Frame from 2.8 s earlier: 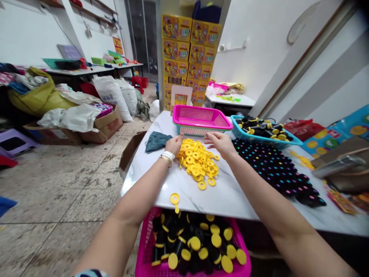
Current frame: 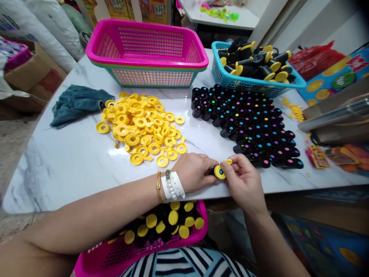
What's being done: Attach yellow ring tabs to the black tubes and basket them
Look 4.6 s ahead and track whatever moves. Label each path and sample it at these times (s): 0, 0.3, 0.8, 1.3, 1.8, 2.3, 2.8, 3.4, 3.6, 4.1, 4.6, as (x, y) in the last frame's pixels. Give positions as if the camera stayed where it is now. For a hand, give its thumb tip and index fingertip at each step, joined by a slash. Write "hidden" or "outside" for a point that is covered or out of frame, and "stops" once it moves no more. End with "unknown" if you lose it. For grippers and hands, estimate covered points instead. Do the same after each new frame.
pink basket of capped tubes: (144, 233) (144, 233) (144, 233) (144, 233) (144, 233) (144, 233) (144, 233) (144, 233) (144, 233) (165, 238) (177, 235)
yellow ring tab: (220, 172) (220, 172) (220, 166) (220, 170) (219, 172) (217, 169) (182, 217) hidden hidden hidden hidden
black tube with blue tip: (213, 171) (214, 171) (217, 170) (217, 173) (214, 172) (211, 170) (178, 227) hidden hidden hidden hidden
left hand: (218, 179)/(218, 172) (219, 178)/(218, 173) (223, 176)/(221, 172) (224, 179)/(221, 173) (224, 185)/(225, 173) (222, 188)/(216, 178) (176, 232)/(181, 211) (138, 244)/(134, 209) (122, 243)/(118, 215) (106, 216)/(104, 196) (129, 202)/(128, 187)
right hand: (223, 163)/(226, 167) (222, 164)/(226, 167) (222, 165)/(226, 168) (221, 171)/(224, 171) (227, 168)/(222, 163) (214, 173)/(217, 170) (207, 230)/(207, 223) (139, 222)/(149, 189) (135, 234)/(143, 198) (216, 237)/(216, 226) (227, 243)/(229, 236)

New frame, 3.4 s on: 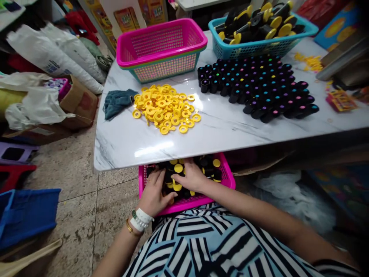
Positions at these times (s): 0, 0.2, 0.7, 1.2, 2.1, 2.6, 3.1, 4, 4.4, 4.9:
pink basket of capped tubes: (186, 181) (186, 181) (196, 188) (205, 185) (197, 190) (195, 180) (190, 176) stops
yellow ring tab: hidden hidden hidden hidden hidden hidden (201, 120) (221, 130) (223, 131) (223, 114)
left hand: (176, 193)/(168, 171) (165, 190)/(158, 171) (150, 179)/(145, 168) (163, 170)/(159, 163) (192, 196)/(192, 174) (176, 189)/(173, 170) (200, 90)/(192, 87) (216, 122)/(213, 116) (216, 123)/(213, 118) (221, 125)/(216, 122)
right hand: (174, 177)/(176, 155) (173, 182)/(173, 159) (237, 183)/(236, 177) (247, 182)/(248, 180) (236, 174)/(236, 178) (236, 161)/(236, 164) (201, 119)/(201, 116) (221, 123)/(226, 118) (221, 129)/(227, 114) (224, 118)/(219, 106)

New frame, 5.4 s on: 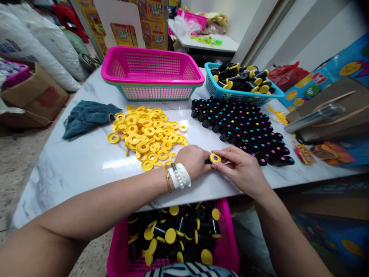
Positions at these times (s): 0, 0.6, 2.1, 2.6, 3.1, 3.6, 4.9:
yellow ring tab: (215, 158) (217, 155) (197, 229) hidden hidden hidden hidden
black tube with purple tip: (209, 160) (215, 160) (194, 236) hidden hidden hidden hidden
yellow ring tab: hidden hidden hidden (175, 167) (201, 166) (210, 149) (207, 149)
black tube with purple tip: hidden hidden hidden (193, 110) (203, 148) (201, 148) (205, 152)
left hand: (215, 163)/(209, 162) (218, 157)/(218, 166) (200, 132)/(193, 123) (197, 119)/(194, 113) (203, 156)/(204, 137) (205, 156)/(203, 150) (211, 143)/(208, 156)
right hand: (216, 162)/(212, 153) (218, 156)/(218, 156) (192, 245)/(182, 226) (179, 170)/(175, 161) (205, 170)/(203, 163) (212, 157)/(211, 148) (207, 148)/(212, 146)

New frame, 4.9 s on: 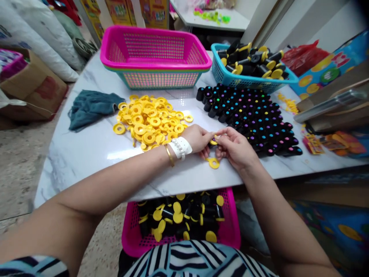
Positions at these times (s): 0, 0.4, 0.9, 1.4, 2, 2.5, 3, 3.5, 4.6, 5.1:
yellow ring tab: (214, 141) (214, 140) (215, 141) (233, 155) hidden hidden hidden hidden hidden hidden
black tube with purple tip: (212, 143) (208, 141) (209, 141) (224, 160) hidden hidden hidden hidden hidden hidden
yellow ring tab: (213, 163) (213, 163) (213, 163) (213, 163) (214, 154) (236, 156) (219, 148) (218, 146) (223, 151) (221, 151)
black tube with blue tip: hidden hidden hidden hidden hidden (213, 115) (210, 148) (215, 150) (217, 152) (216, 153)
left hand: (218, 135)/(214, 148) (216, 150)/(214, 146) (216, 153)/(217, 149) (207, 172)/(207, 149) (208, 142)/(207, 135) (220, 122)/(208, 120) (218, 155)/(214, 151) (224, 151)/(217, 154) (219, 158)/(217, 157) (220, 160)/(216, 158)
right hand: (214, 139)/(219, 137) (220, 139)/(218, 140) (213, 141)/(205, 134) (225, 159)/(220, 154) (213, 155)/(209, 153) (228, 155)/(226, 153) (220, 144)/(218, 144) (219, 141)/(219, 146) (224, 141)/(229, 148) (222, 143)/(226, 149)

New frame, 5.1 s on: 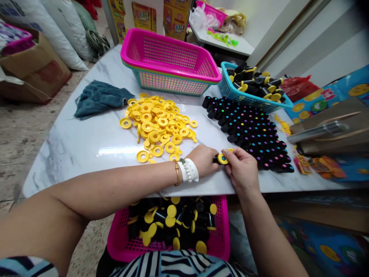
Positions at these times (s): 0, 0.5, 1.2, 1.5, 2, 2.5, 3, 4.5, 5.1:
yellow ring tab: (223, 158) (223, 158) (221, 164) (223, 213) hidden hidden hidden hidden hidden
black tube with blue tip: (216, 159) (220, 161) (217, 165) (220, 220) hidden hidden hidden hidden hidden
yellow ring tab: hidden hidden hidden hidden hidden hidden (209, 141) (215, 154) (216, 154)
left hand: (220, 167)/(216, 165) (228, 164)/(224, 169) (227, 176)/(220, 169) (198, 173)/(197, 163) (186, 167)/(184, 170) (193, 163)/(197, 166) (213, 119)/(206, 116) (214, 162)/(211, 160) (219, 158)/(214, 161)
right hand: (224, 151)/(227, 157) (225, 153)/(226, 159) (224, 166)/(222, 160) (219, 219)/(221, 208) (216, 176)/(214, 164) (214, 163)/(211, 155) (215, 151)/(215, 156) (216, 148)/(220, 152) (218, 147)/(220, 154)

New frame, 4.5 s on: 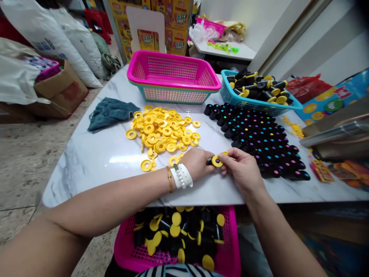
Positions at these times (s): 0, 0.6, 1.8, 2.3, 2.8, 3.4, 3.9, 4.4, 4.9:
yellow ring tab: (217, 161) (218, 161) (216, 162) (218, 164) (215, 162) (196, 245) hidden hidden hidden
black tube with purple tip: (210, 162) (212, 162) (210, 164) (211, 164) (210, 162) (196, 237) hidden hidden hidden
yellow ring tab: hidden hidden hidden hidden hidden hidden (194, 144) (201, 156) (203, 158)
black tube with blue tip: hidden hidden hidden hidden hidden hidden (208, 108) (216, 107) (215, 120)
left hand: (218, 169)/(215, 167) (222, 165)/(217, 168) (223, 168)/(215, 160) (223, 170)/(218, 168) (221, 172)/(211, 169) (196, 152)/(196, 147) (198, 125)/(195, 126) (219, 122)/(218, 101) (215, 133)/(217, 120)
right hand: (218, 155)/(223, 159) (220, 154)/(223, 161) (219, 158)/(223, 166) (216, 162)/(222, 160) (212, 164)/(217, 160) (213, 232)/(209, 233) (197, 148)/(194, 148) (207, 161)/(203, 161) (208, 164)/(204, 165)

